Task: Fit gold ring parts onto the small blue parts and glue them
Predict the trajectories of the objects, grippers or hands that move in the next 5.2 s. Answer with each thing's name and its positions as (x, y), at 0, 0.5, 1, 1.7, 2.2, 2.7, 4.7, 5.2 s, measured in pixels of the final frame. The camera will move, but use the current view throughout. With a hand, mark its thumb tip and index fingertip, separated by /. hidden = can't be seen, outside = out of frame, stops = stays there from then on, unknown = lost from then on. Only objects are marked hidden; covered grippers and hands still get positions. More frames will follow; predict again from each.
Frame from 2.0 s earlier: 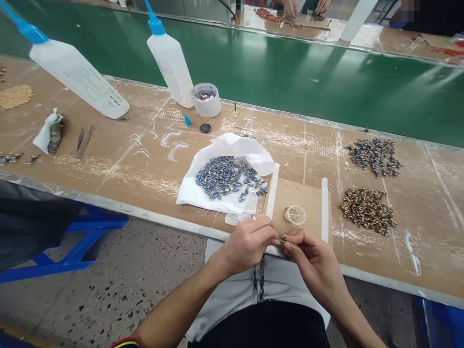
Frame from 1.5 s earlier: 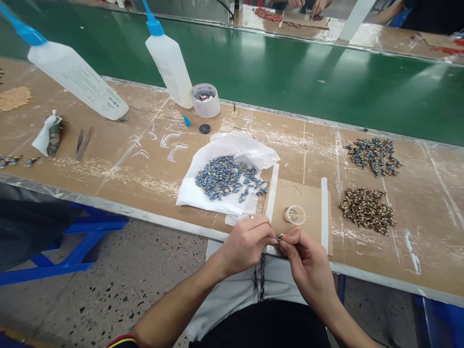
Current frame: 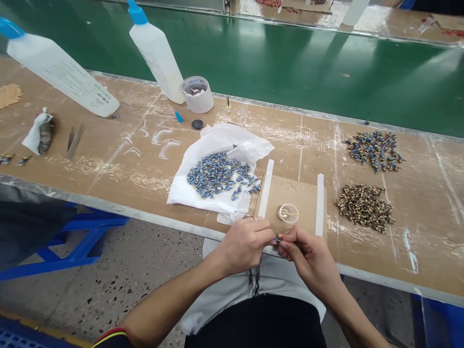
small blue part: hidden hidden hidden hidden hidden hidden (228, 185) (237, 201)
left hand: (270, 235)/(269, 247) (272, 235)/(270, 246) (273, 238)/(270, 248) (273, 238)/(270, 250) (279, 245)/(273, 253) (276, 242)/(269, 255) (226, 187)/(226, 192) (234, 204)/(240, 201)
right hand: (283, 240)/(284, 251) (282, 239)/(279, 243) (283, 243)/(281, 250) (284, 241)/(281, 243) (289, 246)/(280, 240) (283, 246)/(278, 239) unknown

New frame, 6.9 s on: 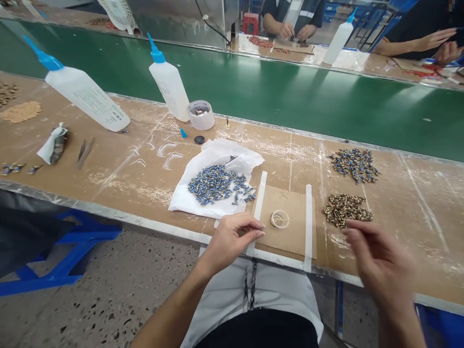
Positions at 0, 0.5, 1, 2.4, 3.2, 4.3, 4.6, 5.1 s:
thin wooden glue pick: (282, 220) (282, 221) (281, 216) (279, 233) (279, 235) (285, 220) (282, 218) (282, 218)

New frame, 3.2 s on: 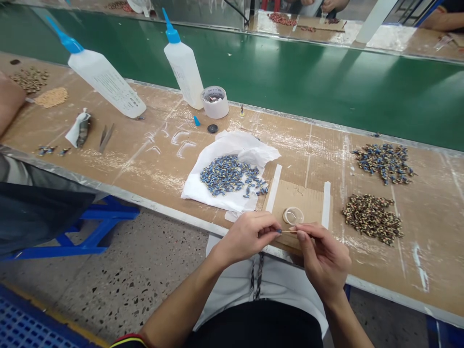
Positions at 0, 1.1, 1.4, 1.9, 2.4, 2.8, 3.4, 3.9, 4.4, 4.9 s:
small blue part: (280, 231) (276, 228) (276, 228) (274, 228) (277, 229) (312, 283) (317, 331) (330, 331) (335, 279) (338, 259)
small gold ring part: hidden hidden hidden (386, 203) (410, 212) (330, 283) (324, 329) (330, 320) (331, 276) (336, 260)
thin wooden glue pick: (290, 231) (298, 217) stops
left hand: (278, 233)/(279, 237) (274, 230)/(277, 233) (274, 227)/(276, 229) (272, 226)/(274, 229) (278, 233)/(278, 233) (311, 289)/(312, 291) (317, 336)/(317, 339) (322, 321)/(323, 336) (323, 272)/(320, 293) (329, 253)/(329, 270)
right hand: (299, 235)/(296, 232) (310, 221)/(305, 210) (408, 216)/(401, 209) (393, 209)/(382, 207) (418, 217)/(413, 217) (341, 296)/(334, 286) (331, 344)/(327, 336) (336, 330)/(337, 339) (335, 281)/(349, 303) (340, 262)/(351, 280)

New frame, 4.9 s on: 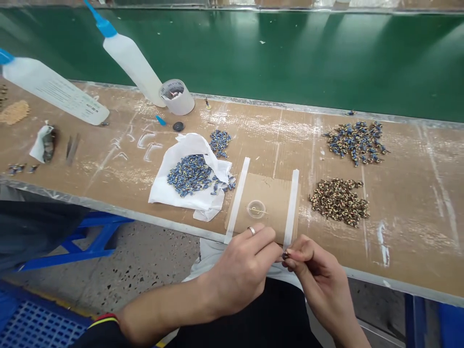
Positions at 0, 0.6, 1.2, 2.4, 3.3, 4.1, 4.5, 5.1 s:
small blue part: (284, 254) (269, 261) (266, 244) stops
small gold ring part: (286, 254) (274, 260) (269, 243) stops
left hand: (274, 250)/(277, 265) (265, 262)/(262, 272) (260, 246)/(260, 250) (261, 240)/(258, 249) (261, 241)/(256, 253) (266, 248)/(257, 254) (268, 249)/(256, 253) (265, 244)/(260, 250)
right hand: (290, 256)/(297, 272) (278, 265)/(277, 265) (271, 249)/(268, 245) (270, 245)/(269, 248) (269, 244)/(269, 254) (273, 249)/(266, 244) (273, 248)/(269, 240) (270, 247)/(268, 244)

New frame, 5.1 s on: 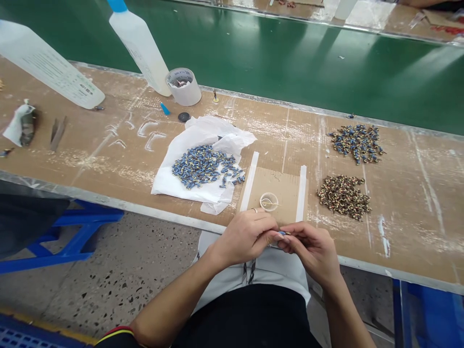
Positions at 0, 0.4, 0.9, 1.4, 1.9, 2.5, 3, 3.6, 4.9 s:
left hand: (282, 233)/(274, 241) (278, 230)/(272, 240) (277, 230)/(272, 239) (278, 232)/(272, 240) (271, 232)/(266, 244) (280, 233)/(271, 244) stops
right hand: (284, 238)/(281, 235) (282, 238)/(280, 229) (284, 236)/(281, 233) (284, 236)/(281, 235) (282, 238)/(291, 250) (285, 237)/(285, 229) (285, 238)/(289, 237) (284, 236)/(282, 233) (286, 238)/(285, 232)

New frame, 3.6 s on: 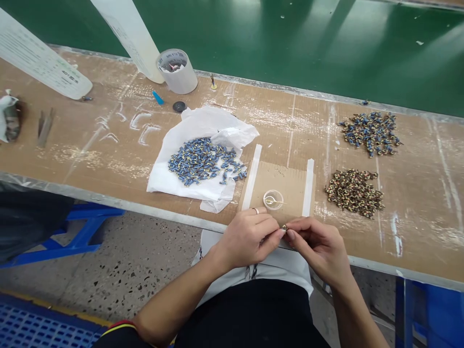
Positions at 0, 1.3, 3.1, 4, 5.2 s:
small blue part: hidden hidden (200, 179) (227, 193) (248, 224)
left hand: (282, 232)/(273, 243) (284, 232)/(278, 238) (196, 175)/(198, 179) (225, 198)/(229, 192) (251, 225)/(249, 227)
right hand: (289, 236)/(287, 233) (292, 239)/(291, 232) (395, 209)/(395, 205) (396, 208)/(396, 206) (313, 220)/(314, 207)

